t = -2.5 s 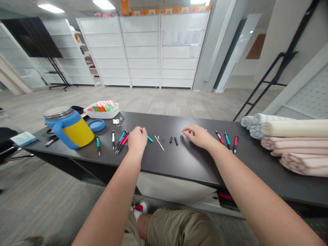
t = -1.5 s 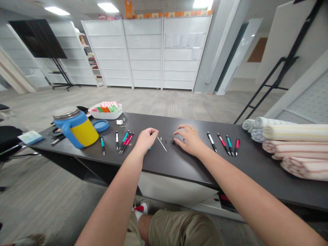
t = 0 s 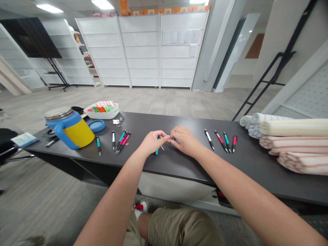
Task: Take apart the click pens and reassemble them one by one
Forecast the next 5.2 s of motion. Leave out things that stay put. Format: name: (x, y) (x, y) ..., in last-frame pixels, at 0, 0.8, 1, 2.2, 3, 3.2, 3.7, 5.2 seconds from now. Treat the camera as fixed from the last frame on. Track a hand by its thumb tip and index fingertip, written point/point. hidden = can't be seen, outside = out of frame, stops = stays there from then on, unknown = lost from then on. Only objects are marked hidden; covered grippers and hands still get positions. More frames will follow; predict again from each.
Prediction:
teal pen barrel: (157, 148) (164, 137) (163, 137) (154, 130) (159, 136) (164, 135) (162, 130) (170, 135)
white ink refill: (161, 146) (161, 146) (161, 146) (161, 146) (163, 139) (168, 137) (174, 127) (176, 135)
left hand: (170, 137)/(167, 141) (163, 128)/(160, 133) (162, 127)/(160, 132) (159, 135)/(160, 134) (163, 139)/(162, 141) (168, 136)/(167, 140) (161, 131)/(163, 134) (169, 138)/(171, 139)
right hand: (169, 141)/(171, 141) (170, 141)/(172, 141) (170, 141)/(173, 141) (175, 135)/(174, 135) (172, 140)/(171, 138) (171, 142)/(170, 139) (184, 126)/(184, 127) (176, 135)/(176, 136)

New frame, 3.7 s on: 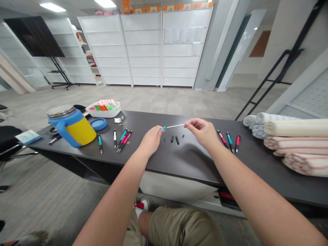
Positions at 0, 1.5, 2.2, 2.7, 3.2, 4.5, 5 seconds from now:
teal pen barrel: (163, 128) (171, 134) (172, 134) (172, 136) (165, 128) (164, 130) (167, 130)
white ink refill: (176, 126) (178, 133) (178, 134) (177, 135) (169, 124) (167, 125) (170, 128)
black pen front section: (177, 140) (177, 140) (177, 140) (177, 140) (177, 140) (177, 140) (179, 126)
left hand: (162, 130)/(164, 133) (170, 137)/(172, 139) (171, 137)/(172, 139) (172, 138)/(173, 140) (165, 131)/(167, 132) stops
right hand: (186, 125)/(186, 126) (178, 134)/(178, 135) (178, 135)/(178, 136) (176, 136)/(175, 137) (178, 133)/(178, 128) (171, 144)/(174, 137) (180, 130)/(178, 127)

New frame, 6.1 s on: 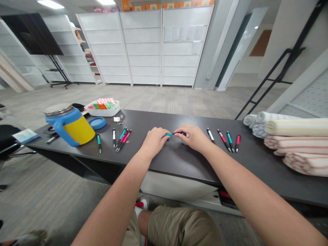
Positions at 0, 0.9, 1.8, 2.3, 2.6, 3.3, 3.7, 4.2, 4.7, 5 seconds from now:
teal pen barrel: (168, 135) (168, 135) (168, 136) (170, 135) (170, 135) (168, 135) (167, 134) (160, 130) (162, 132) (166, 134)
black pen front section: (176, 133) (176, 134) (174, 135) (173, 134) (173, 134) (174, 135) (173, 134) (166, 125) (168, 127) (173, 131)
black rubber grip sleeve: (171, 138) (171, 138) (171, 138) (171, 138) (171, 138) (171, 138) (171, 138) (171, 138) (179, 127) (180, 129)
left hand: (169, 137)/(170, 136) (169, 137)/(170, 136) (170, 138)/(171, 135) (170, 136)/(171, 135) (170, 137)/(171, 135) (170, 137)/(171, 136) (169, 136)/(169, 135) (163, 130)/(164, 127) (165, 133)/(166, 130) (169, 135)/(171, 133)
right hand: (176, 136)/(175, 135) (176, 138)/(176, 136) (176, 136)/(176, 137) (175, 135)/(176, 138) (175, 135)/(176, 137) (174, 135)/(175, 137) (173, 135)/(174, 136) (167, 142)/(169, 136) (180, 132)/(178, 126) (178, 132)/(177, 130)

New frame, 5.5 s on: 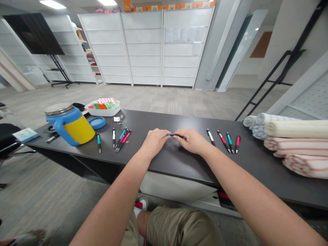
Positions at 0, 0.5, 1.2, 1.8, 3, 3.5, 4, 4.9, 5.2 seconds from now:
black rubber grip sleeve: (178, 135) (181, 132) (180, 134) (178, 132) (173, 137) (172, 134) (172, 128) stops
right hand: (175, 138)/(173, 140) (179, 134)/(179, 132) (178, 136)/(177, 136) (180, 131)/(178, 128) (174, 135)/(176, 140) (176, 134)/(176, 138) (174, 137)/(172, 136) (175, 136)/(173, 139) (174, 137)/(173, 135)

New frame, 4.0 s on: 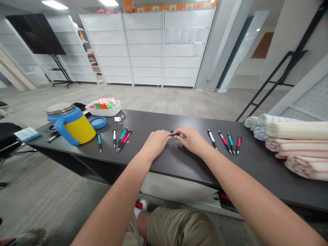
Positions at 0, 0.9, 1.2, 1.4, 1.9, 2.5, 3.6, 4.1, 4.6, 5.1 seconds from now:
teal pen barrel: hidden (169, 136) (169, 136) (169, 135) (166, 134) (158, 129) (164, 135) stops
white ink refill: hidden hidden hidden hidden (171, 133) (160, 124) (169, 133) stops
black pen front section: (173, 135) (173, 136) (174, 136) (173, 135) (178, 131) (179, 128) (181, 136) (186, 132) stops
small pen spring: hidden hidden hidden hidden hidden (166, 140) (173, 137) (175, 131) stops
left hand: (171, 138)/(170, 137) (172, 138)/(171, 138) (171, 138)/(171, 137) (171, 138)/(171, 137) (168, 135)/(169, 137) (166, 131)/(163, 130) (170, 137)/(169, 139) stops
right hand: (174, 137)/(172, 136) (175, 136)/(173, 139) (174, 137)/(173, 135) (175, 137)/(174, 138) (179, 134)/(178, 133) (182, 130)/(178, 125) (175, 139)/(174, 139) (179, 134)/(178, 134) stops

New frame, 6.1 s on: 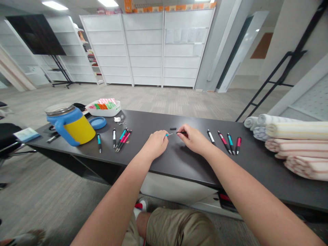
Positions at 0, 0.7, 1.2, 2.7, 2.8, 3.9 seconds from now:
black pen front section: (180, 133) (178, 137) (177, 137) (174, 135) (173, 135) (170, 129)
right hand: (179, 135)/(179, 134) (175, 140)/(176, 137) (175, 139)/(176, 140) (176, 136)/(176, 139) (175, 136)/(176, 139) (174, 134)/(175, 128)

